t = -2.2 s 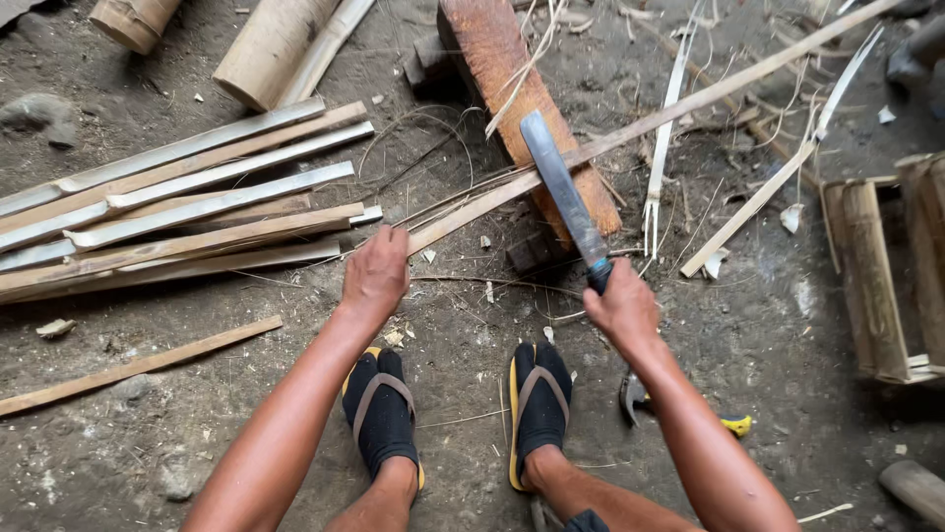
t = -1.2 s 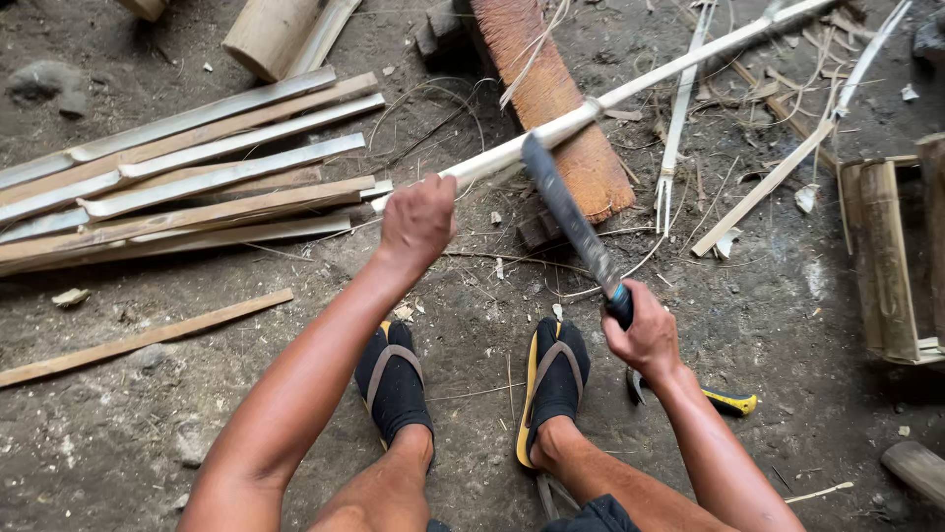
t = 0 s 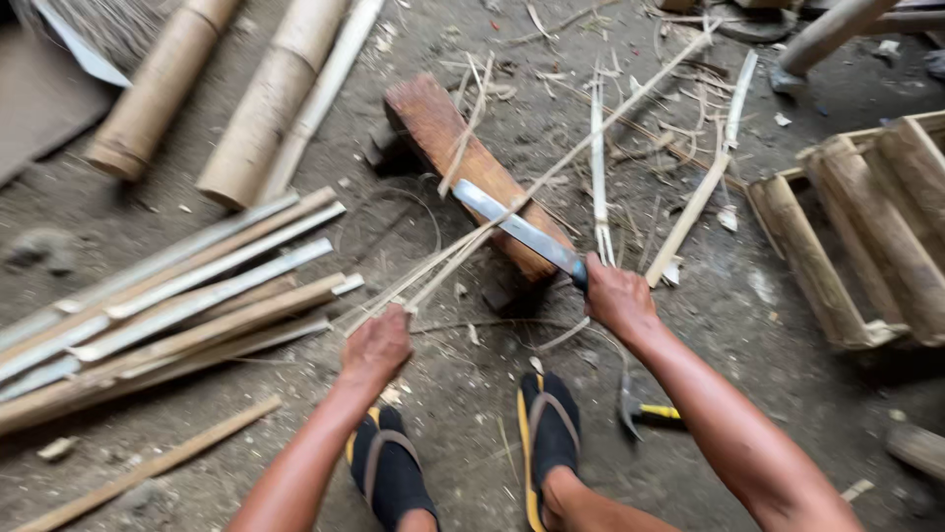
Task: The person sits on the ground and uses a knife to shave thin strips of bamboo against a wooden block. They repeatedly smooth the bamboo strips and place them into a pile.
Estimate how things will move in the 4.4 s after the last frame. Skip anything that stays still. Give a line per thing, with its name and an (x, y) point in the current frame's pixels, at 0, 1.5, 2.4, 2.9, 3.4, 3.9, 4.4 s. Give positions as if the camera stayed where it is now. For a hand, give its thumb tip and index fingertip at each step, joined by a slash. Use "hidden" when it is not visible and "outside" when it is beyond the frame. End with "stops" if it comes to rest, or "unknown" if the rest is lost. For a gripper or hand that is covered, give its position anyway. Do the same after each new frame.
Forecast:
machete with dark handle: (524, 233) (556, 185) (519, 241) (506, 257) (594, 231) (541, 278) (537, 269)
long flat bamboo strip: (539, 185) (420, 226) (441, 208) stops
long thin bamboo shaving: hidden (308, 282) (283, 275) (263, 255) (454, 275) (669, 204) (669, 204)
short narrow bamboo sliver: hidden hidden hidden hidden hidden (399, 157) (636, 263)
left hand: (395, 338)/(385, 344) (362, 275)/(362, 284) (285, 320)/(272, 308) (255, 304)/(258, 304) (468, 277)/(469, 272) (407, 178)/(415, 189) (603, 253)/(642, 236)
right hand: (578, 305)/(581, 287) (591, 261)/(598, 250) (539, 314)/(548, 300) (511, 329)/(523, 322) (540, 326)/(552, 320) (536, 350)/(541, 342) (526, 348)/(532, 342)

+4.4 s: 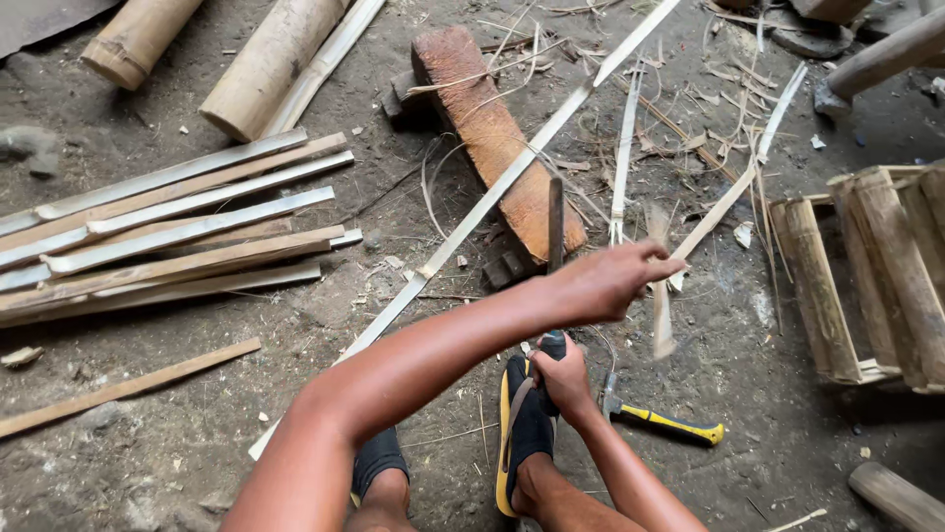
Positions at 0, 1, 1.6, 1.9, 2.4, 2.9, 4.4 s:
machete with dark handle: (555, 272) (550, 285) (567, 281) (564, 261) (552, 255) (527, 249) (482, 274)
long flat bamboo strip: (487, 201) (487, 201) (470, 207) (504, 182) (542, 179) (535, 195) (549, 218)
short narrow bamboo sliver: (660, 281) (657, 328) stops
left hand: (633, 267)/(678, 256) (503, 254)/(504, 247) (416, 278)/(393, 265) (478, 228)/(462, 213) (355, 288)/(339, 279) (398, 311)/(395, 310) (405, 286)/(393, 282)
right hand: (532, 352)/(539, 346) (542, 356)/(549, 353) (544, 353)/(551, 347) (543, 340)/(552, 336) (558, 328)/(570, 313) (571, 330)/(578, 309) (561, 334)/(564, 297)

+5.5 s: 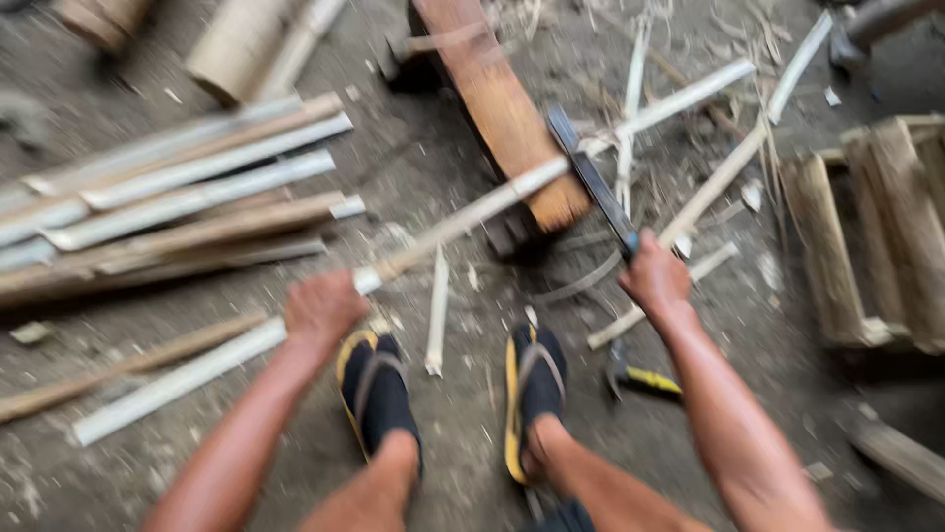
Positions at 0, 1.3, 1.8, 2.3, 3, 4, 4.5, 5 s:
machete with dark handle: (600, 192) (565, 224) (473, 270) (594, 211) (539, 205) (550, 219) (635, 183) (574, 245)
long flat bamboo strip: (428, 244) (367, 303) (365, 303) (354, 296) (320, 307) (298, 338) (306, 335) (295, 340)
curved bamboo offcut: hidden hidden hidden (632, 149) (554, 176) (434, 254) (434, 238) (452, 210)
left hand: (362, 294)/(352, 291) (424, 269)/(415, 270) (377, 276)/(372, 291) (332, 303)/(331, 309) (370, 280)/(364, 282) (378, 291)/(382, 280) (352, 309)/(342, 304) (382, 257)/(384, 235)
right hand: (614, 275)/(626, 254) (591, 300)/(598, 278) (577, 310)/(579, 288) (610, 286)/(617, 267) (591, 284)/(601, 261) (606, 285)/(609, 267) (635, 274)/(650, 257) (566, 309)/(578, 297)

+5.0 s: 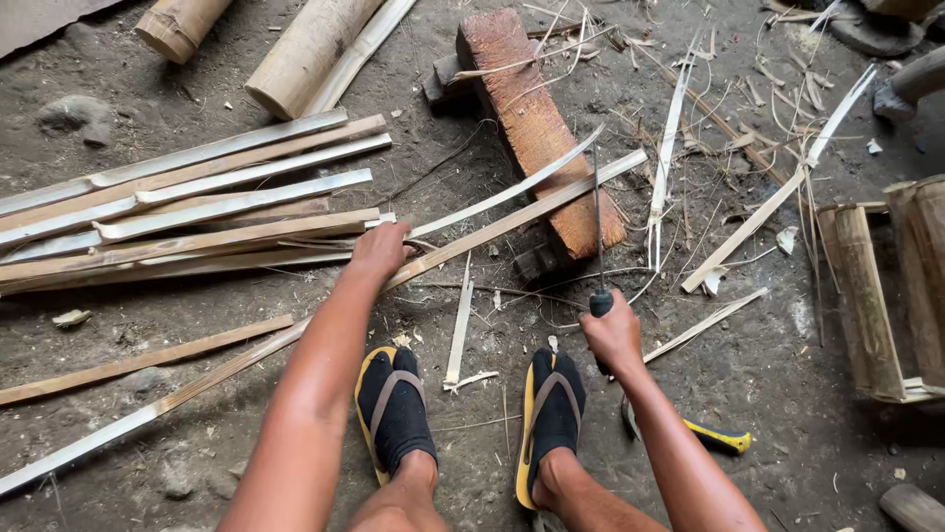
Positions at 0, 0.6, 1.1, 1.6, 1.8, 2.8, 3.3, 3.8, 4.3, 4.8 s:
machete with dark handle: (601, 251) (596, 274) (630, 242) (576, 223) (551, 219) (485, 280) (526, 226) (530, 216) (523, 208) (481, 264)
long flat bamboo strip: (317, 319) (317, 319) (465, 238) (564, 175) (525, 185) (562, 186) (545, 196) (551, 186) (557, 167) (546, 197)
curved bamboo offcut: (480, 205) (772, 117) (718, 162) stops
left hand: (408, 246)/(412, 224) (599, 211)/(612, 164) (472, 228)/(474, 197) (424, 256)/(422, 245) (436, 255)/(430, 237) (422, 276)/(420, 285) (391, 291)/(384, 298) (403, 280)/(396, 288) (425, 271)/(411, 284) (385, 282)/(377, 294)
right hand: (587, 314)/(600, 303) (571, 310)/(586, 308) (569, 305)/(582, 307) (563, 300)/(585, 286) (570, 300)/(596, 277) (528, 322)/(558, 314) (555, 298)/(583, 293) (568, 282)/(596, 282) (532, 298)/(561, 302) (532, 308)/(559, 298)

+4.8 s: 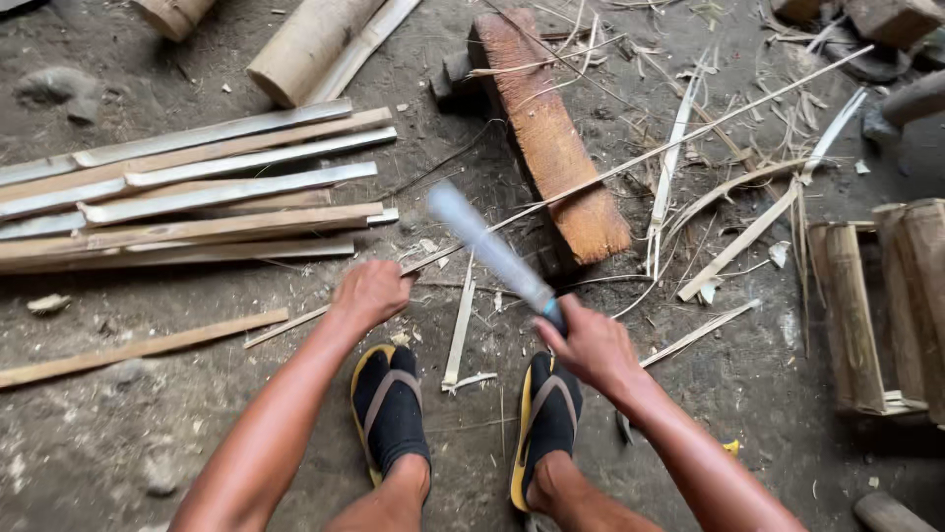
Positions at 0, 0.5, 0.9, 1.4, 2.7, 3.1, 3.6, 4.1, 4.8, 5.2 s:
machete with dark handle: (501, 257) (490, 262) (575, 220) (588, 214) (662, 189) (681, 182) (702, 168) (517, 234) (633, 180) (637, 194)
long flat bamboo strip: (569, 192) (573, 175) (536, 202) (571, 187) (552, 205) (537, 213) (523, 203) (590, 178) (556, 193) (481, 234)
left hand: (402, 271)/(392, 282) (384, 274)/(371, 281) (333, 291)/(328, 296) (442, 253)/(420, 249) (396, 257)/(381, 275) (370, 268)/(353, 280) (364, 262)/(342, 280) (447, 248)/(435, 256) (384, 280)/(363, 288) (516, 227)/(511, 218)
right hand: (551, 305)/(578, 295) (568, 301)/(594, 294) (623, 268)/(647, 270) (600, 280)/(623, 285) (637, 252)/(659, 260) (665, 240)/(691, 250) (688, 230)/(708, 250) (552, 296)/(576, 296) (635, 248)/(659, 253) (631, 263)/(647, 280)

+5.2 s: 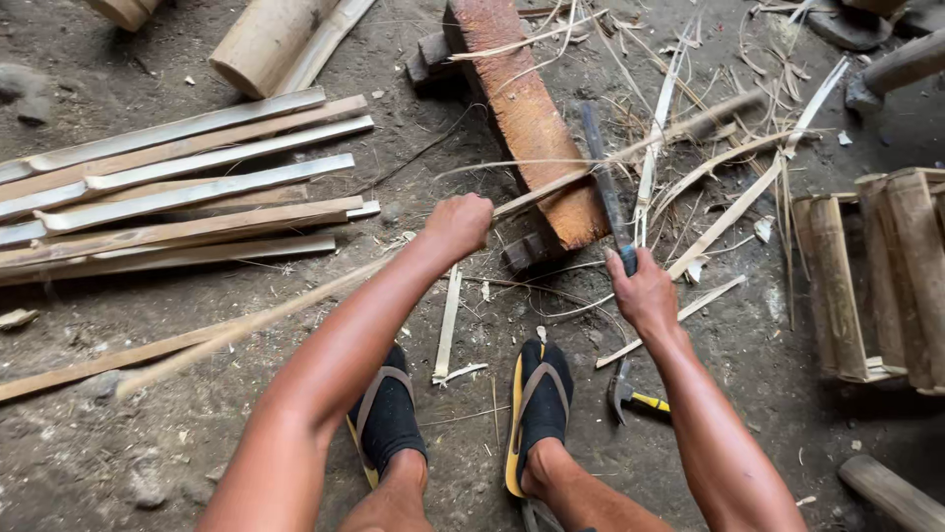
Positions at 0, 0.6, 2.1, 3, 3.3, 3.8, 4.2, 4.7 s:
machete with dark handle: (607, 188) (491, 245) (592, 170) (675, 156) (505, 225) (532, 203) (535, 216) (590, 199)
long flat bamboo strip: (450, 233) (436, 250) (344, 268) (297, 304) (355, 280) (343, 271) (316, 275) (353, 260)
left hand: (486, 225)/(480, 216) (422, 266)/(396, 287) (403, 261)/(394, 275) (334, 295)/(311, 311) (402, 258)/(389, 263) (363, 273)/(350, 274) (323, 283)/(307, 284) (409, 245)/(398, 246)
right hand: (602, 259)/(619, 275) (555, 293)/(580, 283) (590, 259)/(617, 255) (655, 223)/(675, 236) (549, 291)/(578, 283) (587, 266)/(609, 262) (597, 269)/(617, 264) (595, 276)/(623, 288)

